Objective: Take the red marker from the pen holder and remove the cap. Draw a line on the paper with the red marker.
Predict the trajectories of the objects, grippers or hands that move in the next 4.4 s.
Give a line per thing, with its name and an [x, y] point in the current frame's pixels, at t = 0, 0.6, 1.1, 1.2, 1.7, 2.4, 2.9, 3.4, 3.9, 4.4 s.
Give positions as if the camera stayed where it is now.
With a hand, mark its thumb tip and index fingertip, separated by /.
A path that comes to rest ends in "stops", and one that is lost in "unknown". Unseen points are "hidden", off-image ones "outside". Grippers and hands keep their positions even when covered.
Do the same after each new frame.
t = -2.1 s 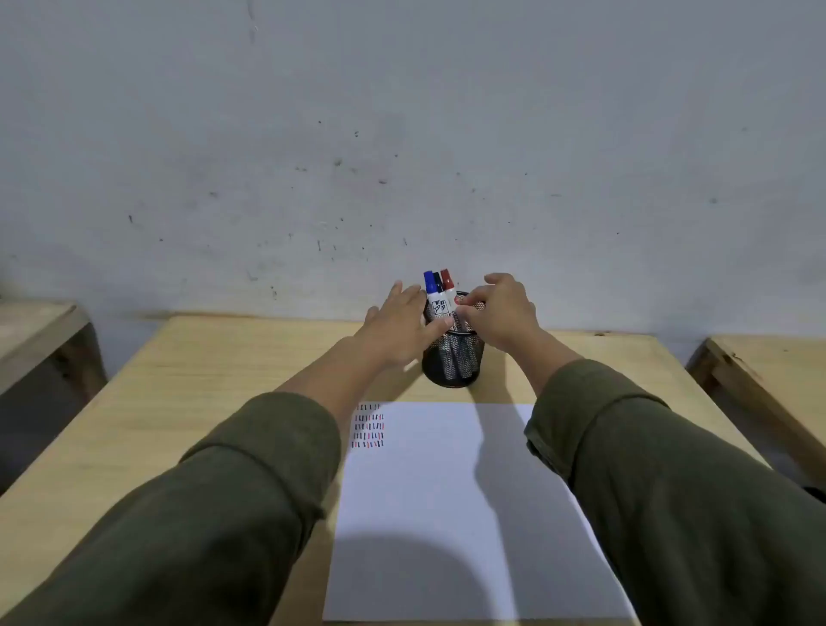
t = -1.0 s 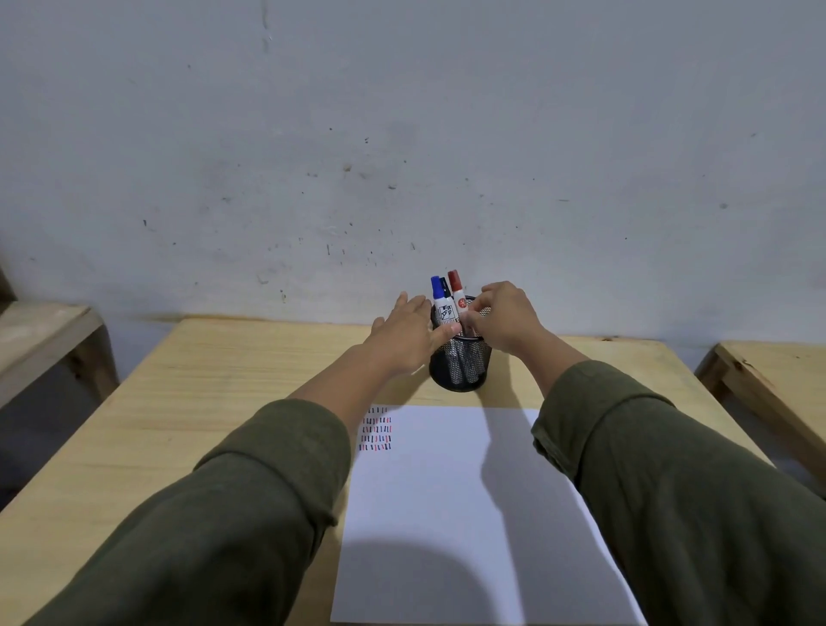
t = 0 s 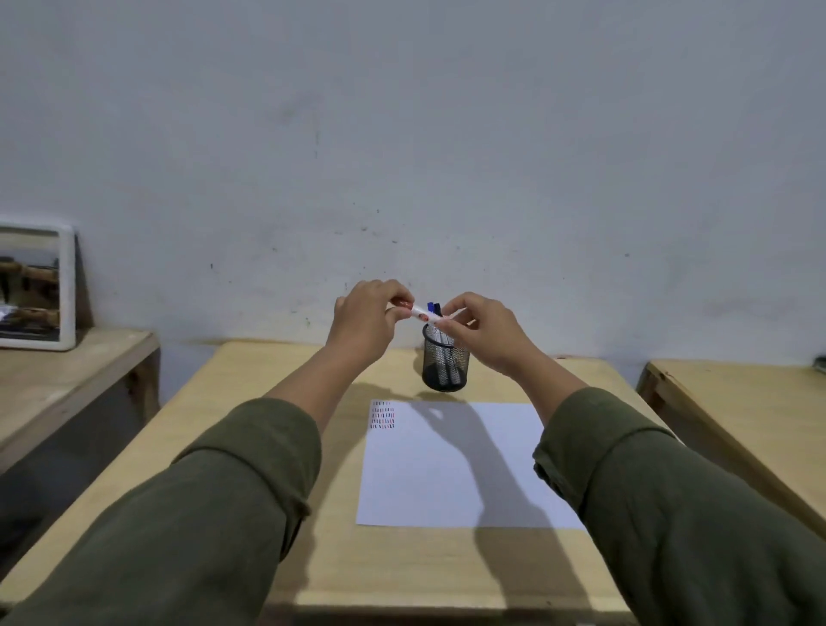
red marker with white barrel: [429, 318] [469, 308] [474, 322] [474, 326] [469, 364] [439, 396] [440, 403] [422, 413] [415, 414] [414, 414]
red marker cap: [394, 306] [410, 316] [413, 328] [413, 333] [356, 397] [348, 412] stops
left hand: [407, 304]/[412, 301] [414, 315]/[417, 314] [419, 326]/[419, 321] [415, 336]/[421, 332] [361, 398]/[364, 398] [351, 415]/[345, 419] [353, 423]/[342, 412] [375, 460]/[372, 441] stops
right hand: [435, 321]/[441, 319] [449, 295]/[443, 292] [456, 307]/[447, 306] [455, 310]/[447, 312] [452, 354]/[443, 352] [418, 386]/[417, 390] [421, 394]/[415, 392] [398, 413]/[398, 412] [390, 417]/[391, 415] [387, 418]/[389, 417]

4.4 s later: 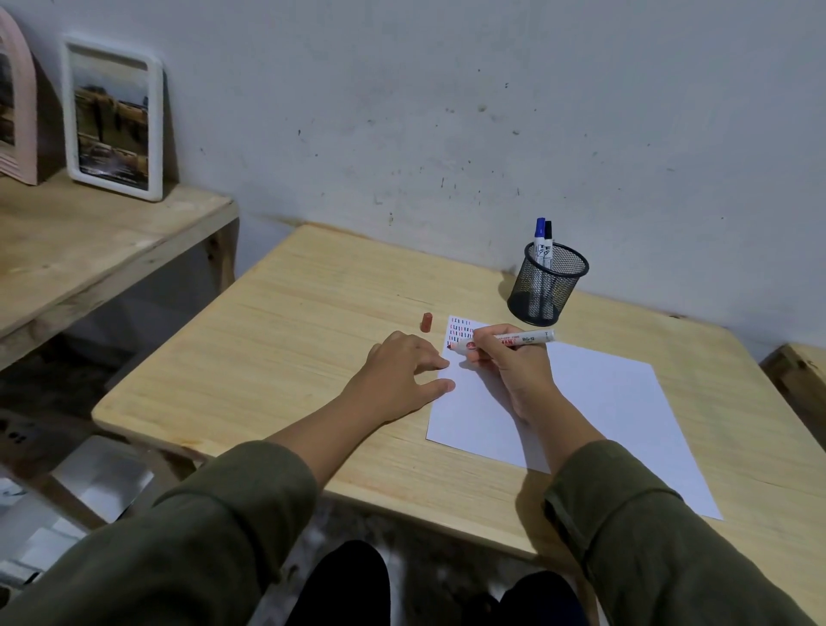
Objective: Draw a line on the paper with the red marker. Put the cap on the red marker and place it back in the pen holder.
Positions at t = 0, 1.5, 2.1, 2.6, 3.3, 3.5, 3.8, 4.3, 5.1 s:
red marker with white barrel: [503, 341] [519, 333] [586, 264] [608, 252] [576, 254] [552, 240] [570, 247] [593, 217] [551, 268]
red marker cap: [426, 321] hidden [510, 242] [544, 234] [528, 227] [522, 198] [581, 171] [637, 155] [572, 225]
left hand: [452, 381]/[448, 359] [429, 310]/[445, 310] [496, 249]/[509, 236] [525, 241]/[541, 232] [509, 238]/[524, 230] [500, 203]/[518, 196] [567, 173]/[585, 160] [557, 231]/[538, 199] [547, 252]/[535, 231]
right hand: [472, 338]/[474, 337] [499, 320]/[504, 307] [567, 243]/[573, 230] [592, 230]/[594, 221] [579, 236]/[570, 227] [592, 238]/[582, 235] [579, 240]/[571, 234] [604, 196]/[614, 176] [562, 250]/[567, 217]

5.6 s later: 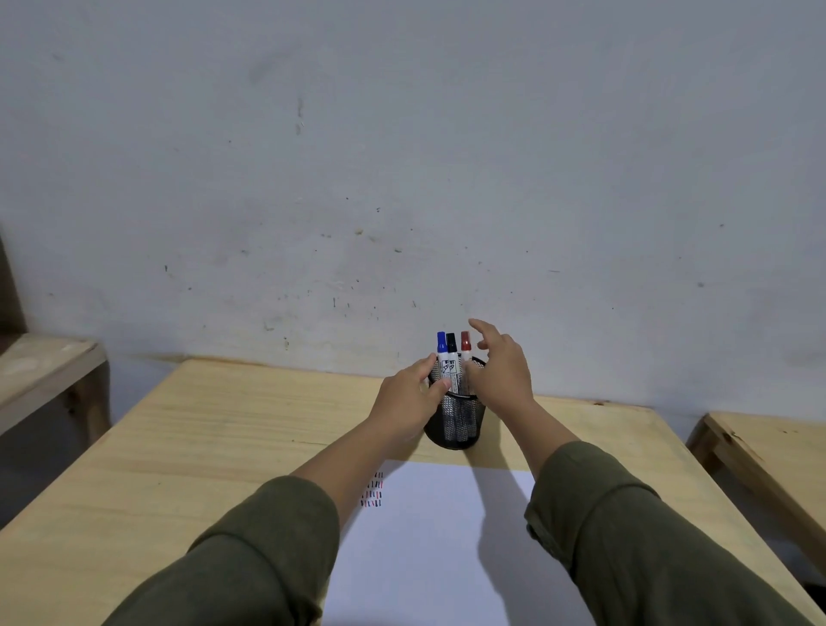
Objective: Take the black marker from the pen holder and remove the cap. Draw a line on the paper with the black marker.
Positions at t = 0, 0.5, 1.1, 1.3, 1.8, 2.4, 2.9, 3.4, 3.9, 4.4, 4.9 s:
black marker with white barrel: [454, 377] [456, 376] [465, 379] [474, 354] [467, 352] [451, 333] [509, 355] [491, 381] [488, 408] [461, 452] [448, 470]
black marker cap: [452, 342] [455, 343] [468, 345] [486, 316] [456, 294] [376, 345] [423, 366] [412, 395] [341, 417] [323, 476] [315, 502]
left hand: [447, 375]/[437, 347] [448, 376]/[434, 348] [450, 374]/[434, 348] [449, 360]/[436, 340] [471, 292]/[476, 272] [386, 335]/[388, 330] [426, 366]/[437, 354] [401, 371]/[416, 386] [360, 414]/[359, 414] [329, 482]/[325, 477] [326, 520]/[319, 494]
right hand: [469, 358]/[471, 319] [459, 360]/[453, 326] [458, 367]/[469, 321] [476, 339]/[504, 281] [460, 332]/[494, 247] [465, 341]/[489, 300] [485, 348]/[479, 348] [469, 383]/[458, 365] [468, 409]/[459, 387] [439, 455]/[432, 438] [409, 475]/[405, 473]

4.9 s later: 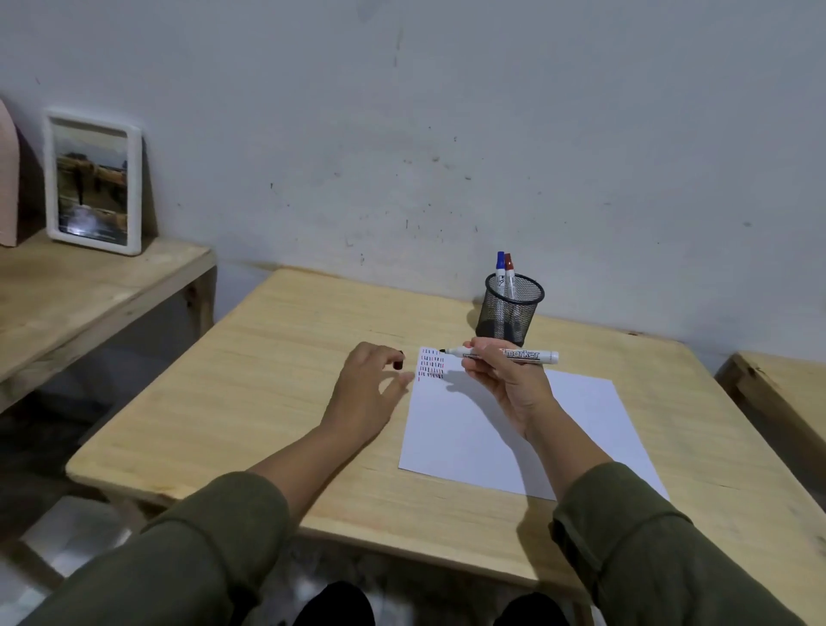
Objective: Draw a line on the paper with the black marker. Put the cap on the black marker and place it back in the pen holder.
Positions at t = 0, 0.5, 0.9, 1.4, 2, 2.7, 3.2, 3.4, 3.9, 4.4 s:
black marker with white barrel: [501, 354] [477, 366] [476, 368] [474, 368] [473, 368] [484, 364] [498, 353] [522, 330] [546, 297] [554, 290]
black marker cap: [398, 363] [398, 359] [398, 359] [398, 359] [398, 359] [398, 359] [407, 343] [426, 314] [463, 285] [476, 284]
left hand: [408, 372]/[402, 356] [432, 412]/[426, 392] [433, 412]/[427, 392] [433, 413]/[426, 393] [432, 414]/[426, 393] [399, 362]/[400, 331] [401, 347]/[415, 336] [418, 314]/[424, 284] [456, 285]/[458, 261] [471, 284]/[476, 265]
right hand: [474, 344]/[471, 343] [448, 374]/[444, 368] [445, 373]/[442, 361] [445, 373]/[441, 365] [445, 373]/[440, 367] [452, 364]/[453, 349] [467, 352]/[472, 330] [488, 326]/[493, 305] [510, 291]/[514, 266] [517, 285]/[521, 261]

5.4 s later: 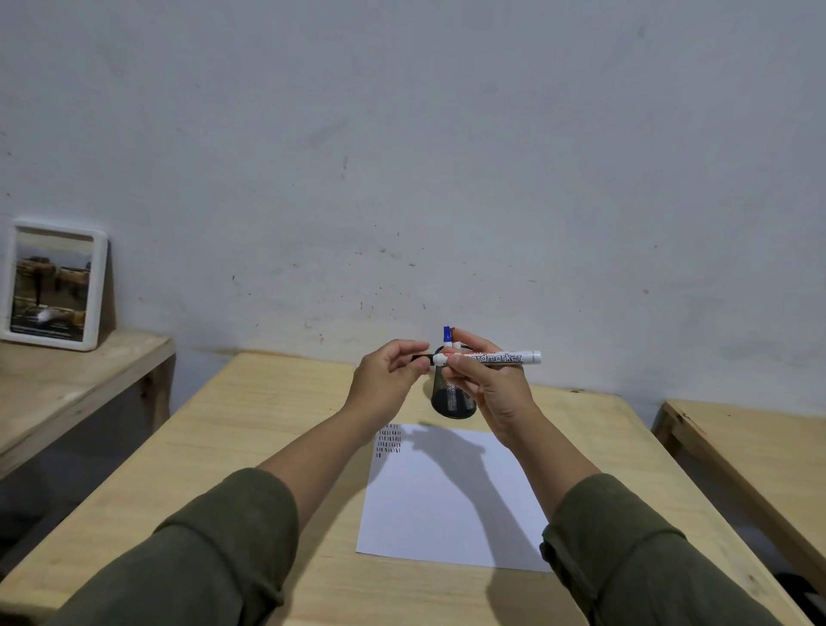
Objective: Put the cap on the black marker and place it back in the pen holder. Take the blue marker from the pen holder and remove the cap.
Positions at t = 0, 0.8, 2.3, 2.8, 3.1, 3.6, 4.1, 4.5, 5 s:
black marker with white barrel: [484, 359] [477, 370] [467, 337] [466, 356] [455, 367] stops
black marker cap: [422, 359] [420, 367] [469, 307] [467, 330] [448, 336] stops
blue marker with white barrel: [449, 368] [449, 368] [449, 368] [449, 368] [449, 368] [449, 368] [454, 366] [454, 343] [454, 306]
blue marker cap: [448, 334] [448, 334] [448, 334] [448, 334] [448, 334] [448, 334] [453, 338] [462, 315] [435, 279]
left hand: [426, 357]/[430, 348] [422, 366]/[432, 360] [448, 355]/[440, 334] [448, 358]/[443, 336] [448, 357]/[441, 337] [447, 358]/[440, 337] [442, 355]/[434, 337] [440, 320]/[441, 311] [439, 277]/[441, 271]
right hand: [449, 358]/[450, 334] [442, 368]/[447, 338] [462, 325]/[468, 325] [457, 344]/[467, 353] [453, 350]/[467, 357] [455, 352]/[450, 318] [446, 349]/[450, 328] [456, 327]/[471, 298] [445, 302]/[459, 283]

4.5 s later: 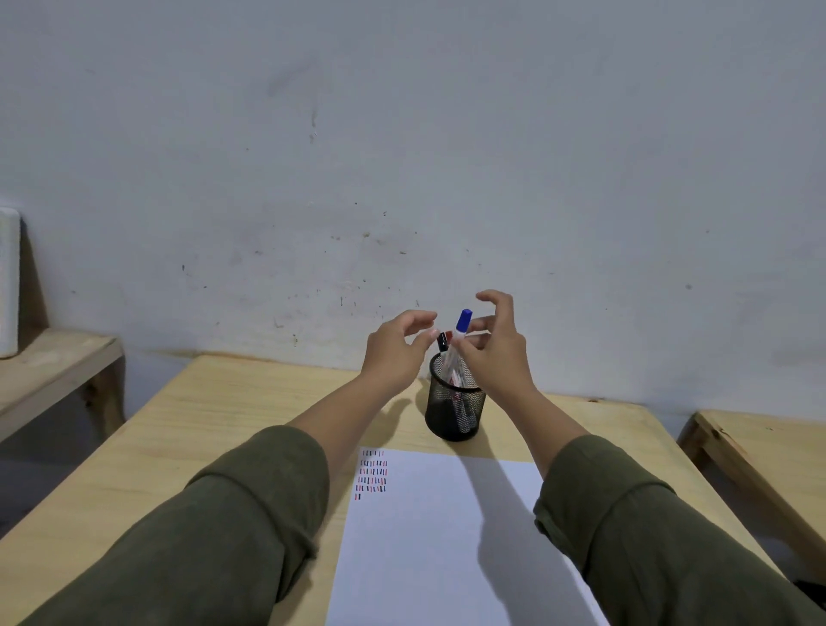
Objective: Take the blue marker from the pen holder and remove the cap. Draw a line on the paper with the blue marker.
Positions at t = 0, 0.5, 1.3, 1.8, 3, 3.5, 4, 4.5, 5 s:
blue marker with white barrel: [453, 355] [454, 313] [476, 349] [472, 395] [429, 472] [428, 472] [428, 474] [441, 466] [463, 423]
blue marker cap: [463, 320] [429, 279] [405, 366] [332, 420] [332, 489] [332, 489] [332, 489] [331, 485] [362, 432]
left hand: [436, 328]/[437, 315] [434, 277]/[437, 268] [399, 357]/[416, 358] [336, 410]/[340, 419] [357, 514]/[330, 480] [356, 515]/[330, 478] [356, 516]/[329, 476] [334, 485]/[345, 454] [351, 441]/[362, 424]
right hand: [456, 336]/[475, 299] [442, 311]/[460, 285] [460, 342]/[459, 324] [456, 392]/[449, 371] [390, 486]/[389, 483] [389, 486]/[388, 482] [387, 487]/[389, 488] [400, 470]/[401, 467] [426, 423]/[429, 411]

